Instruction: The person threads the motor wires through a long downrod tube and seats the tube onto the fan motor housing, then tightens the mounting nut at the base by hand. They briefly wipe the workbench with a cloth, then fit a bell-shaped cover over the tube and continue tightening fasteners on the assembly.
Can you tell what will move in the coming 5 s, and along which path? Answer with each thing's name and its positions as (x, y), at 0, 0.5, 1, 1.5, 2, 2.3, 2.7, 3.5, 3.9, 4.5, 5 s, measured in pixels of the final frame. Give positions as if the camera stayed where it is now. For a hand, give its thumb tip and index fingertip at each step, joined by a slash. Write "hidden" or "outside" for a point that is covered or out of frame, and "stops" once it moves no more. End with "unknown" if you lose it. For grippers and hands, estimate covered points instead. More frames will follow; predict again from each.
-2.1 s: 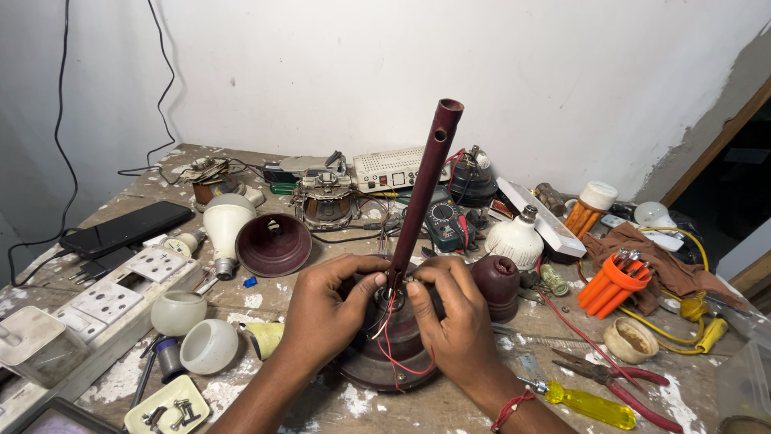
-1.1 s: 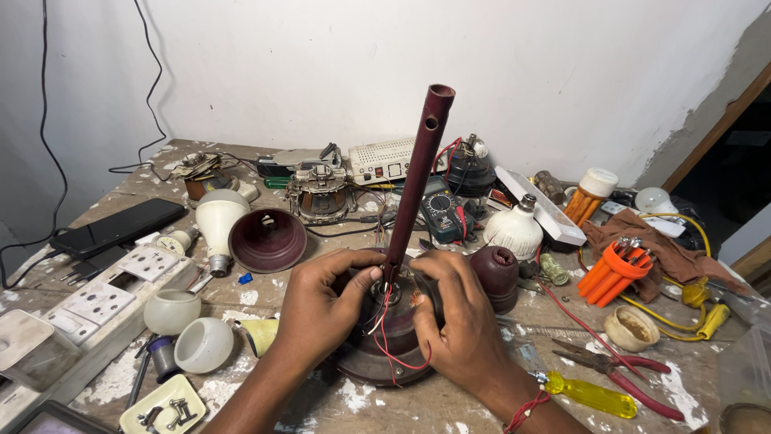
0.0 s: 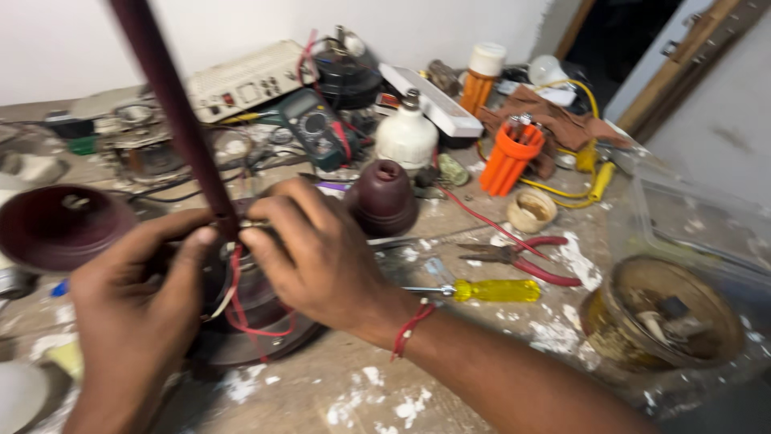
maroon downrod tube: (176, 111) (174, 106) (207, 84) (217, 71) (223, 82) (223, 81) (222, 77) (227, 78) (223, 82) (232, 75) (225, 79)
left hand: (207, 234)/(207, 216) (207, 237)/(207, 217) (219, 232)/(220, 210) (221, 231)/(222, 208) (222, 232)/(224, 211) (222, 232)/(224, 210) (222, 231)/(223, 208) (222, 232)/(224, 211) (224, 233)/(226, 212) (224, 231)/(221, 213) (223, 234)/(222, 217)
right hand: (248, 237)/(258, 214) (248, 237)/(255, 214) (257, 231)/(262, 214) (263, 232)/(269, 216) (260, 233)/(266, 214) (260, 235)/(267, 207) (256, 232)/(265, 218) (257, 230)/(272, 226) (253, 234)/(265, 219) (255, 225)/(273, 228) (253, 236)/(262, 221)

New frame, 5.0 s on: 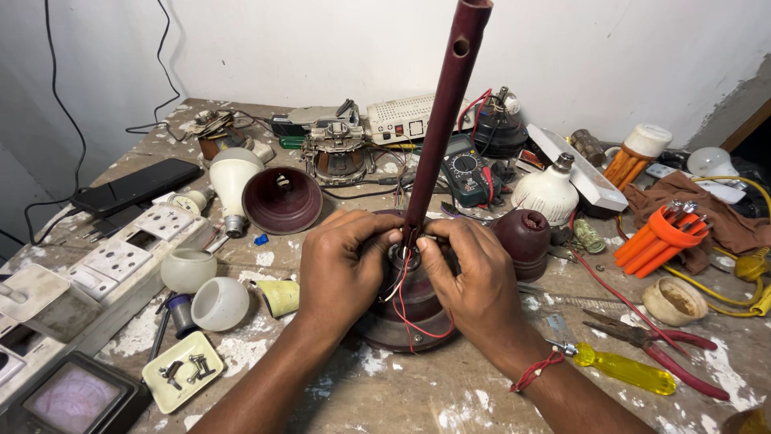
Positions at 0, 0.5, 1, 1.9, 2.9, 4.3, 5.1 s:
maroon downrod tube: (441, 121) (452, 123) (440, 122) (412, 130) (432, 123) (435, 121) (433, 129)
right hand: (420, 242)/(429, 233) (422, 235)/(433, 242) (419, 236)/(429, 239) (420, 240)/(427, 230) (426, 246)/(436, 227) (434, 258)/(441, 232) (478, 252)/(458, 216)

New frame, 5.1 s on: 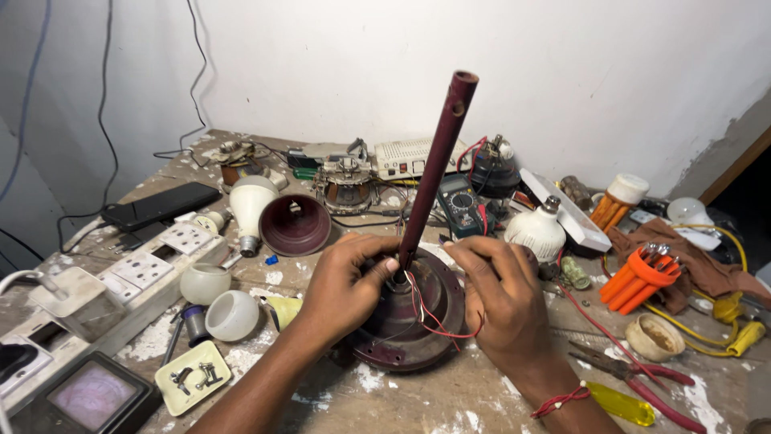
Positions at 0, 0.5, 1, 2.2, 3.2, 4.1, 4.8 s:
maroon downrod tube: (434, 169) (412, 173) (397, 169) (406, 170) (419, 175) stops
maroon bell-shaped cover: (524, 258) (524, 258) (524, 258) (524, 258) (504, 275) (543, 235) (548, 251)
left hand: (394, 264)/(403, 242) (399, 264)/(396, 237) (395, 260)/(390, 243) (390, 257)/(386, 243) (403, 269)/(408, 248) stops
right hand: (471, 279)/(453, 245) (461, 282)/(444, 249) (442, 298)/(419, 250) (425, 307)/(412, 274) (525, 248)/(540, 216) (597, 231)/(574, 228) (599, 234)/(595, 234)

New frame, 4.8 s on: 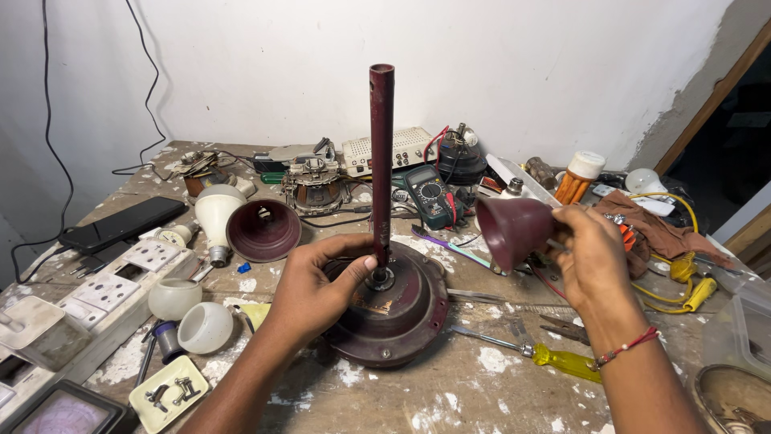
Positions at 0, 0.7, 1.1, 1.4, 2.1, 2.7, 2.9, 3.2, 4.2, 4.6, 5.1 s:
maroon bell-shaped cover: (514, 231) (484, 253) (477, 257) (476, 258) (476, 267) (471, 269) (505, 263) (505, 263) (472, 272) (479, 271) (487, 258)
left hand: (374, 263)/(376, 243) (372, 269)/(371, 241) (367, 262)/(371, 239) (369, 260)/(371, 239) (366, 262)/(363, 246) (365, 262)/(362, 251) (369, 264)/(366, 251) (372, 267)/(367, 258) (374, 268)/(371, 214) (371, 265)/(372, 242) (373, 263)/(372, 243)
right hand: (560, 210)/(557, 211) (500, 232)/(510, 227) (494, 236)/(503, 230) (492, 237)/(501, 230) (485, 241)/(493, 232) (464, 245)/(474, 226) (419, 273)/(423, 244) (406, 288)/(399, 246) (471, 249)/(482, 220) (466, 257)/(498, 236) (468, 257)/(515, 215)

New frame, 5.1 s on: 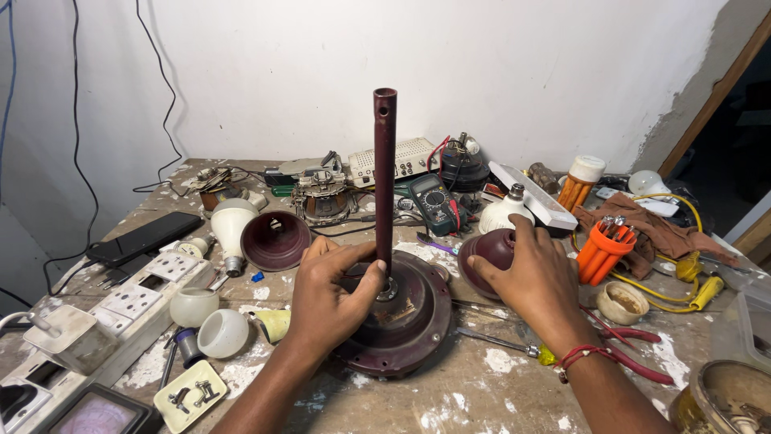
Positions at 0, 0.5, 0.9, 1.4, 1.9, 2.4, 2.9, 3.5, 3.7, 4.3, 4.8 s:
maroon downrod tube: (384, 186) (390, 181) (391, 179) (389, 175) (392, 181) (381, 180) (381, 189) (386, 194) (384, 194) (365, 226) (349, 234)
maroon bell-shaped cover: (490, 262) (485, 271) (479, 270) (479, 271) (493, 255) (479, 216) (479, 213) (496, 128) (473, 60) (370, 132) (362, 142)
left hand: (380, 268)/(378, 249) (360, 257)/(366, 232) (368, 283)/(369, 256) (364, 279)/(374, 259) (397, 294)/(374, 261) (386, 269)/(376, 244) (367, 267)/(374, 248) (369, 269)/(378, 249) (369, 268)/(377, 248) (370, 263)/(375, 243) (316, 219)/(323, 204)
right hand: (472, 262)/(517, 219) (473, 283)/(506, 231) (465, 264)/(490, 224) (473, 265)/(495, 224) (485, 258)/(520, 215) (472, 241)/(522, 181) (472, 242)/(527, 182) (498, 158)/(562, 80) (487, 89)/outside (385, 148)/(390, 57) (381, 154)/(389, 60)

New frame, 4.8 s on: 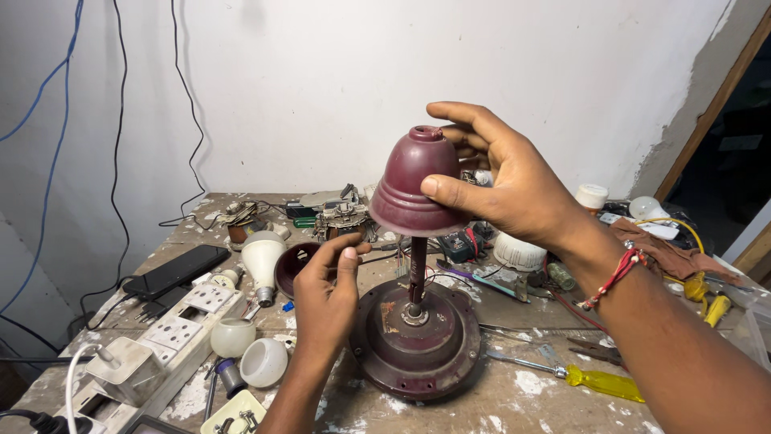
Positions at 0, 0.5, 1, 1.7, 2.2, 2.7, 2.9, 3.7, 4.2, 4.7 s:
maroon bell-shaped cover: (419, 183) (412, 170) (424, 185) (431, 178) (435, 177) (435, 187) (439, 187) (438, 199) (419, 241) (424, 272)
left hand: (352, 249)/(356, 235) (352, 246)/(355, 232) (352, 246)/(355, 231) (359, 248)/(359, 235) (361, 248)/(363, 235) (369, 252)/(370, 239) (369, 252)/(371, 237) (370, 253)/(373, 238) (382, 260)/(382, 240) (370, 277)/(377, 253)
right hand: (427, 191)/(428, 110) (417, 172)/(421, 99) (430, 195)/(437, 108) (450, 181)/(462, 110) (437, 187)/(469, 108) (458, 187)/(468, 123) (444, 194)/(467, 118) (447, 208)/(454, 135) (426, 244)/(445, 178) (431, 280)/(444, 211)

